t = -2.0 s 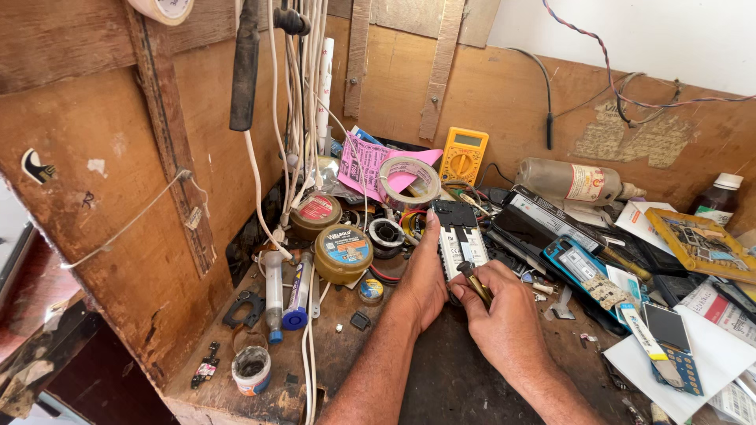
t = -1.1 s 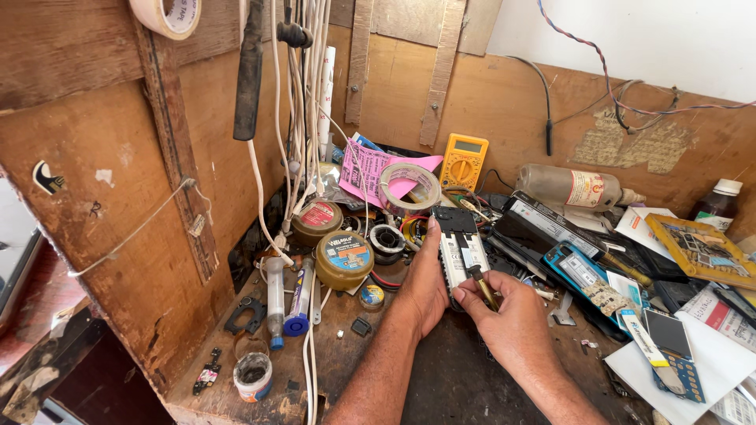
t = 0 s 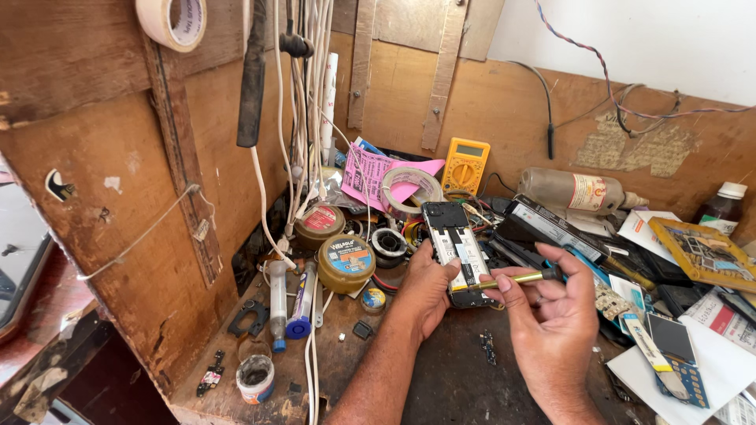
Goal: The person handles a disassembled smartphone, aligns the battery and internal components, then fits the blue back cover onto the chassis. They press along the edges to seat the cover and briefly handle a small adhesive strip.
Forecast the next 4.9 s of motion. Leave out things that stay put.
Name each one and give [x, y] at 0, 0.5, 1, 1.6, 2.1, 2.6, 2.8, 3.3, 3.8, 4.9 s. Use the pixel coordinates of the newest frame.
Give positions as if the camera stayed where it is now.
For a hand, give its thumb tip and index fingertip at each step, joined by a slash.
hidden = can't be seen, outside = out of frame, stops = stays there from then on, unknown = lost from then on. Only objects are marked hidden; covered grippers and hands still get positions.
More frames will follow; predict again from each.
brass screwdriver with black cap: [515, 280] [509, 283] [508, 283] [507, 284] [495, 277] [486, 277] [486, 275] [488, 275] [508, 276] hidden
right hand: [506, 279]/[540, 248] [500, 286]/[529, 249] [498, 287]/[526, 250] [493, 288]/[518, 257] [493, 280]/[505, 271] [486, 274]/[500, 265] [487, 282]/[500, 259] [481, 287]/[489, 275] [482, 281]/[492, 281] [490, 285]/[492, 280]

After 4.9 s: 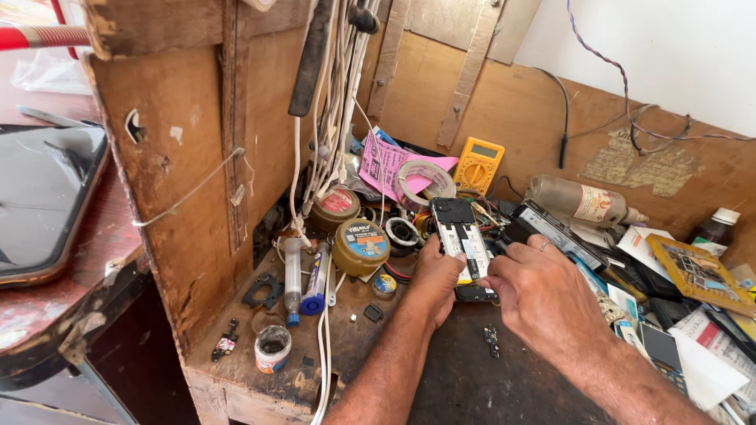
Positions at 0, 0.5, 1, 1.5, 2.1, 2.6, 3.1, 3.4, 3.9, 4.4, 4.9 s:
brass screwdriver with black cap: hidden hidden [495, 284] hidden hidden [538, 288] [565, 284] [575, 296] [517, 314] [501, 315] [511, 326]
left hand: [464, 258]/[462, 233] [465, 259]/[464, 234] [464, 259]/[463, 234] [461, 260]/[460, 235] [462, 260]/[460, 234] [443, 237]/[465, 235] [438, 230]/[466, 230] [436, 229]/[463, 228] [427, 228]/[457, 228] [431, 230]/[459, 236] [433, 231]/[459, 237]
right hand: [491, 283]/[493, 279] [491, 286]/[494, 287] [492, 291]/[494, 283] [479, 291]/[480, 272] [480, 281]/[503, 282] [521, 289]/[522, 286] [570, 279]/[555, 277] [574, 292]/[573, 290] [506, 314]/[515, 308] [506, 320]/[511, 312] [563, 303]/[570, 304]

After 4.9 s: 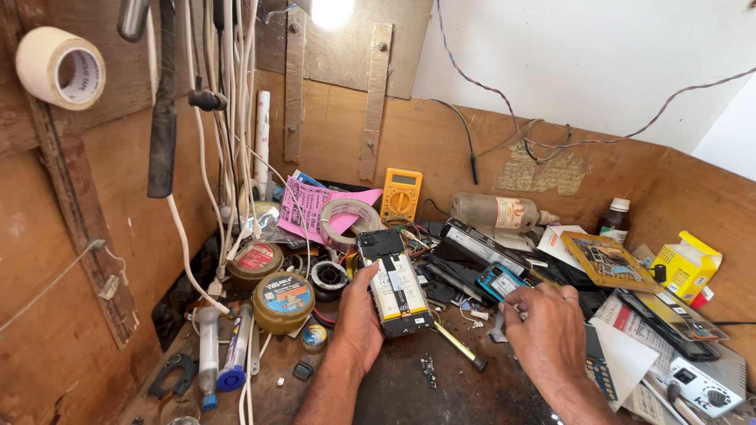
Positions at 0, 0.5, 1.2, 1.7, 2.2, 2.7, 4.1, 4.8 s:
blue phone back cover: [503, 284] [503, 284] [503, 284] [503, 284] [503, 284] [503, 284] [488, 278] [557, 248]
small clear plastic packet of parts: [534, 313] [534, 313] [530, 309] [524, 300] [550, 250] [596, 317] hidden [579, 319]
right hand: [506, 309]/[513, 308] [542, 298]/[538, 286] [529, 323]/[533, 287] [525, 308]/[540, 302] [564, 263]/[577, 261] [598, 326]/[620, 312] [506, 302]/[510, 292] [582, 267]/[585, 261]

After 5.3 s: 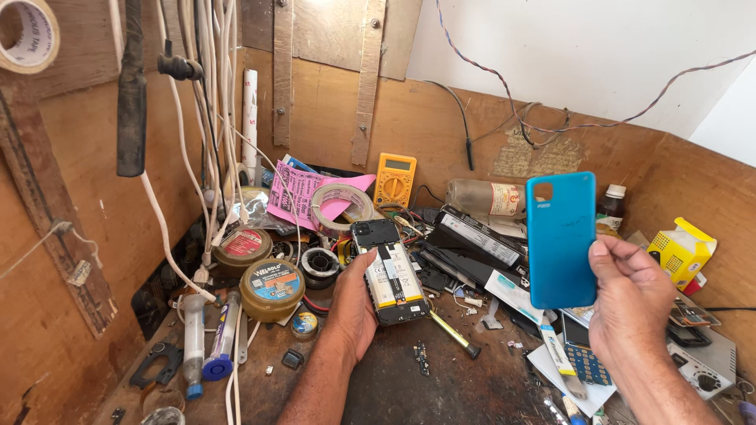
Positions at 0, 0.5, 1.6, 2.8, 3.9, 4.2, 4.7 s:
blue phone back cover: [561, 240] [445, 286] [422, 286] [407, 262] [406, 261] [402, 266] [401, 264]
left hand: [370, 251]/[391, 252] [377, 253]/[393, 250] [360, 240]/[401, 241] [359, 241]/[402, 243] [362, 241]/[397, 245] [402, 261]/[402, 249] [404, 269]/[402, 251]
right hand: [599, 245]/[598, 238] [466, 277]/[460, 275] [417, 317]/[442, 290] [408, 286]/[423, 260] [396, 295]/[418, 262] [405, 328]/[416, 264] [447, 319]/[411, 267]

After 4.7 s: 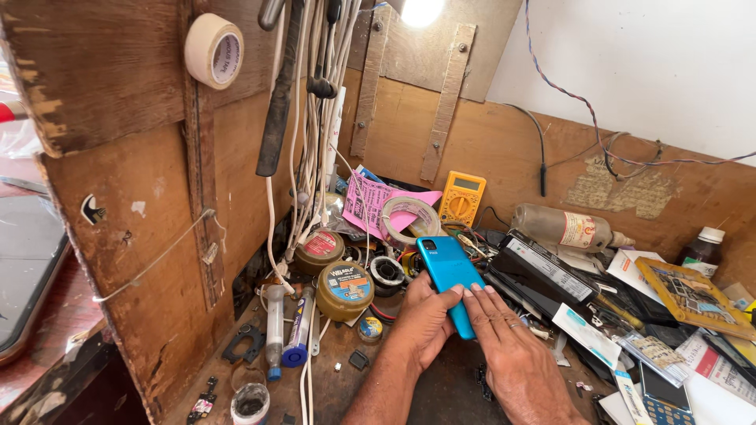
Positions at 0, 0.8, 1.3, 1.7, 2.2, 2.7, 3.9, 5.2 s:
smartphone body: [455, 286] [464, 286] [465, 278] [457, 286] [460, 300] [480, 301] [466, 301] [480, 302]
blue phone back cover: [455, 283] [464, 284] [465, 276] [454, 293] [471, 287] [488, 282] [473, 287] [480, 285]
left hand: [459, 289]/[458, 270] [462, 287]/[459, 275] [469, 276]/[460, 261] [396, 246]/[446, 247] [426, 263]/[428, 249] [451, 269]/[445, 249] [460, 285]/[458, 277] [446, 268]/[447, 262]
right hand: [501, 347]/[468, 288] [492, 298]/[489, 307] [489, 299]/[496, 298] [479, 319]/[487, 307] [498, 306]/[498, 297] [506, 307]/[513, 298] [479, 302]/[486, 290] [485, 315]/[498, 302]

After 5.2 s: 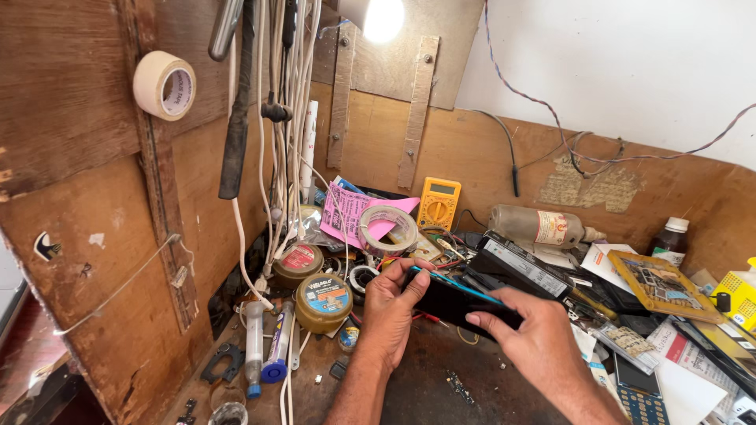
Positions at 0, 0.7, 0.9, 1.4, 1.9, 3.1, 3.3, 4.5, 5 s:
smartphone body: [463, 303] [461, 299] [459, 289] [448, 283] [449, 282] [487, 289] [487, 291] [480, 288] [460, 314]
blue phone back cover: [462, 287] [462, 294] [461, 284] [451, 276] [456, 259] [484, 247] [484, 248] [484, 256] [466, 294]
left hand: [428, 273]/[429, 266] [429, 268]/[420, 251] [453, 287]/[419, 262] [463, 288]/[408, 239] [478, 301]/[414, 228] [506, 324]/[449, 230] [503, 327]/[447, 234] [447, 292]/[440, 259] [415, 257]/[420, 260]
right hand: [468, 316]/[481, 302] [474, 322]/[483, 305] [475, 313]/[483, 297] [469, 322]/[475, 291] [473, 271]/[465, 249] [489, 251]/[474, 238] [484, 254]/[476, 239] [545, 286]/[544, 260] [518, 346]/[524, 322]

